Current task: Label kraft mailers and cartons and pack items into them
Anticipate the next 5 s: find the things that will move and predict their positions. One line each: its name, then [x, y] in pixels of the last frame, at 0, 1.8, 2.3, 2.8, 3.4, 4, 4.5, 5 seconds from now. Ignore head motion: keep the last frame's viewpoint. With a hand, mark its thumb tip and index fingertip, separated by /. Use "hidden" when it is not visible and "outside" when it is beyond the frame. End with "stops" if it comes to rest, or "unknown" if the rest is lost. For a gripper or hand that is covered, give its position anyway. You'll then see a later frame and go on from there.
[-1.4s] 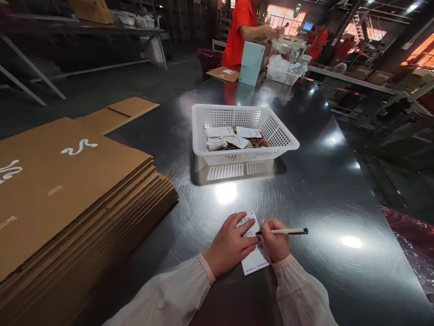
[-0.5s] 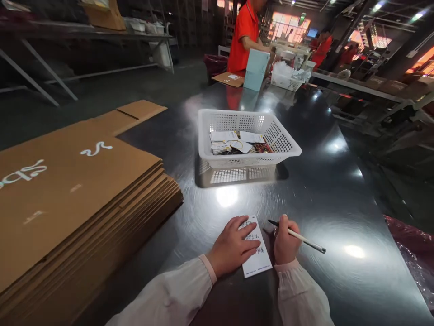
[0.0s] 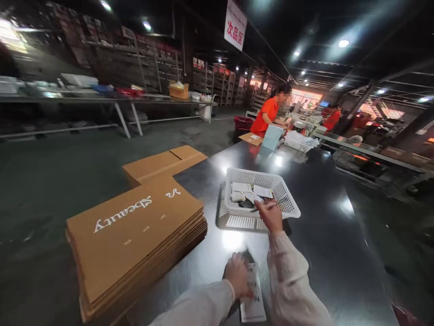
strip of white shipping labels: [252, 295] [247, 312] outside outside outside outside outside [11, 296]

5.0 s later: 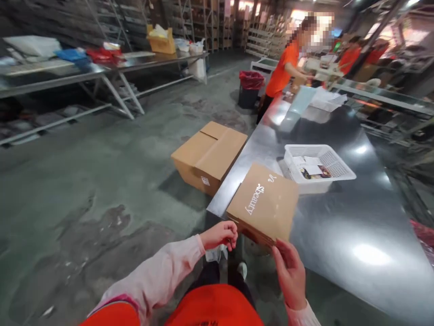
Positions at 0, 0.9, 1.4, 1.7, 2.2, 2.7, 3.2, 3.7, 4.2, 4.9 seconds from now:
strip of white shipping labels: [217, 253] [202, 246] [207, 244] [203, 267] [205, 297] [219, 309] [250, 276] [261, 238] [247, 236] [243, 226]
right hand: [271, 250]/[273, 242] [207, 247]/[210, 257] [205, 245]/[207, 250] [209, 272]/[210, 270] [205, 275]/[211, 277] [216, 275]/[221, 283] [262, 255]/[262, 258] [276, 217]/[279, 220] [255, 206]/[258, 192] [250, 235]/[245, 212]

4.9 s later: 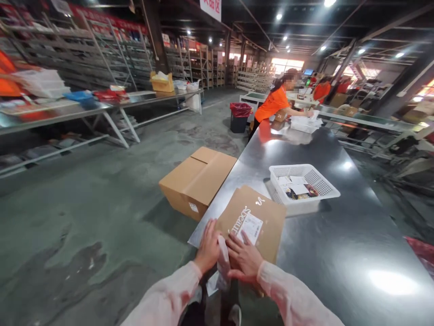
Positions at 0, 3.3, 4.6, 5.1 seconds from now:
strip of white shipping labels: [222, 263] [250, 266] hidden [226, 239]
flat kraft mailer with white print: hidden [247, 235] [247, 235] [258, 248]
left hand: [215, 242]/[221, 238] [247, 277]/[249, 266] unknown

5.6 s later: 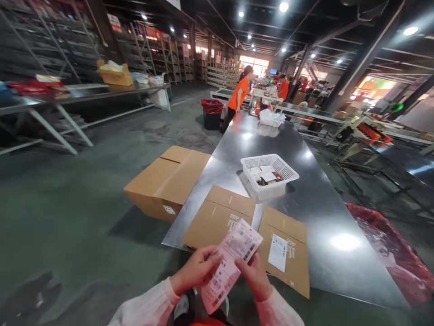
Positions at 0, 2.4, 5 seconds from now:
strip of white shipping labels: [229, 264] [213, 223] [215, 239]
flat kraft mailer with white print: [218, 220] [253, 232] hidden
right hand: [239, 257]/[238, 244] [282, 248]/[281, 246] [254, 252]/[260, 238]

